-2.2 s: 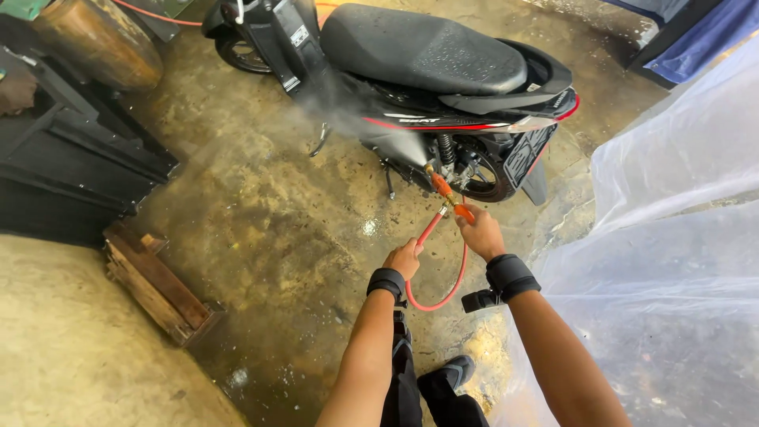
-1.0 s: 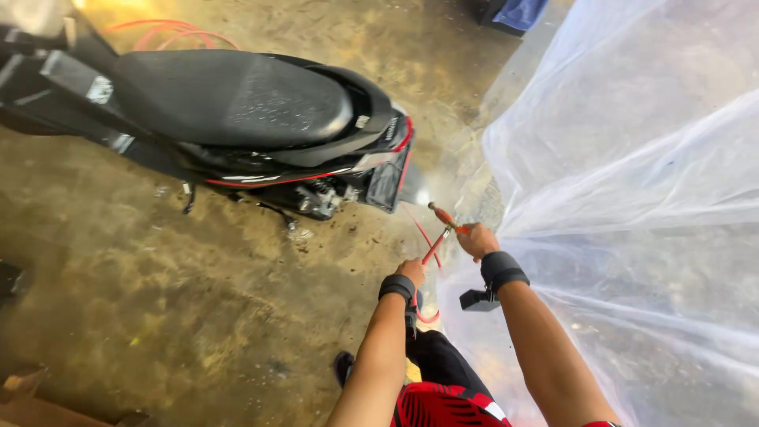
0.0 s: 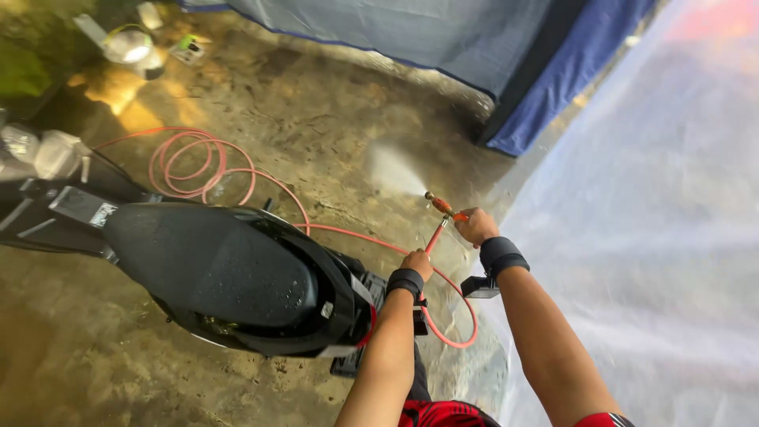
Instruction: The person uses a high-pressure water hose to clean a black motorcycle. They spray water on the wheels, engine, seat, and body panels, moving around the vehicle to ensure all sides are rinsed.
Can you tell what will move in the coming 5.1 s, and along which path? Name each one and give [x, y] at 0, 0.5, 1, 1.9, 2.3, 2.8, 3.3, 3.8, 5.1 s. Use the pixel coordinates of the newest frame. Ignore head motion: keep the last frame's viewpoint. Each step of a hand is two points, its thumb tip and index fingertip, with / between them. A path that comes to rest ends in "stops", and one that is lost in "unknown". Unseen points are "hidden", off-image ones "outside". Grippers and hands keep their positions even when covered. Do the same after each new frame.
orange spray gun: [446, 208] [366, 141] [320, 98] outside outside outside outside [62, 12] [129, 37]
long red water hose: [385, 246] [341, 186] [333, 152] [229, 74] [203, 60] [182, 11] [145, 24] [156, 49] [178, 32]
left hand: [427, 257]/[424, 256] [373, 200]/[368, 200] [350, 161]/[342, 163] [194, 70]/[191, 77] [170, 69]/[161, 75] [129, 9]/[128, 15] [98, 24]/[98, 28] [122, 60]/[122, 66] [190, 40]/[190, 44]
right hand: [455, 221]/[459, 214] [380, 148]/[379, 143] [349, 104]/[330, 93] outside outside outside outside [73, 3]/[76, 8] [133, 26]/[126, 41]

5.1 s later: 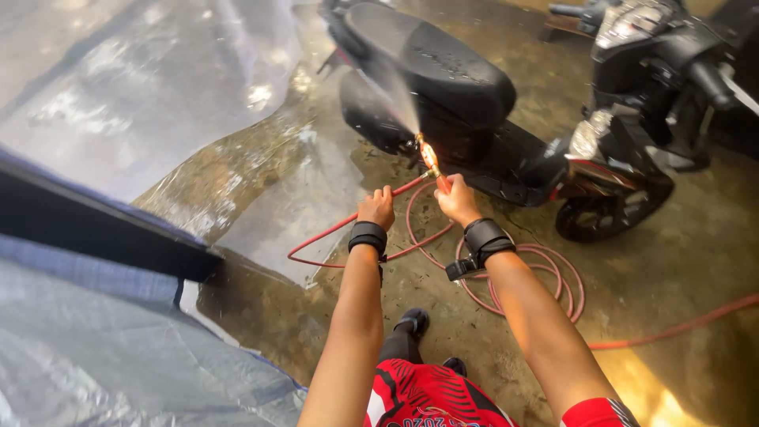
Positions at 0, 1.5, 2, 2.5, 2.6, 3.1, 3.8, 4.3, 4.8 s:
orange spray gun: [432, 163] [490, 222] [427, 197] [379, 183] [374, 189] [359, 193] [400, 211] [380, 205] [392, 212]
long red water hose: [415, 243] [454, 250] [412, 236] [373, 245] [368, 247] [360, 252] [388, 248] [374, 247] [375, 250]
left hand: [387, 200]/[386, 194] [443, 222]/[466, 219] [388, 213]/[407, 202] [349, 215]/[365, 199] [343, 217]/[360, 200] [328, 222]/[344, 205] [367, 227]/[382, 218] [346, 224]/[362, 213] [360, 228]/[377, 214]
right hand: [435, 189]/[447, 181] [486, 239]/[494, 241] [430, 219]/[432, 216] [382, 205]/[385, 204] [377, 206]/[384, 207] [364, 210]/[370, 210] [403, 226]/[405, 232] [378, 224]/[387, 221] [382, 236]/[392, 233]

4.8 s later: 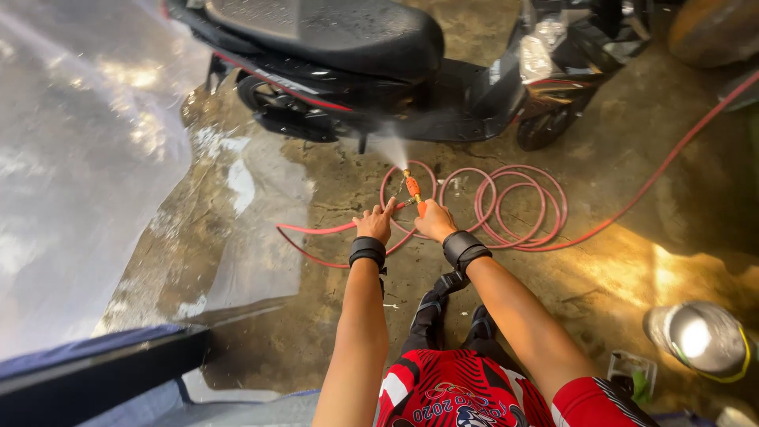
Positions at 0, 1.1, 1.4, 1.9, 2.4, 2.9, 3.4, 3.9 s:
orange spray gun: [414, 190] [601, 220] [633, 224] [678, 240] [710, 257] outside outside outside
long red water hose: [409, 234] [508, 205] [525, 204] [549, 219] [563, 222] [623, 181] [683, 160] [700, 178]
left hand: [383, 219]/[392, 197] [555, 228]/[583, 220] [572, 231]/[604, 223] [618, 247]/[643, 238] [640, 257]/[673, 253] [709, 227]/[750, 226] [756, 227]/outside outside
right hand: [418, 218]/[424, 210] [599, 255]/[608, 250] [629, 247]/[621, 245] [685, 255]/[670, 272] [700, 290]/[713, 282] outside outside outside

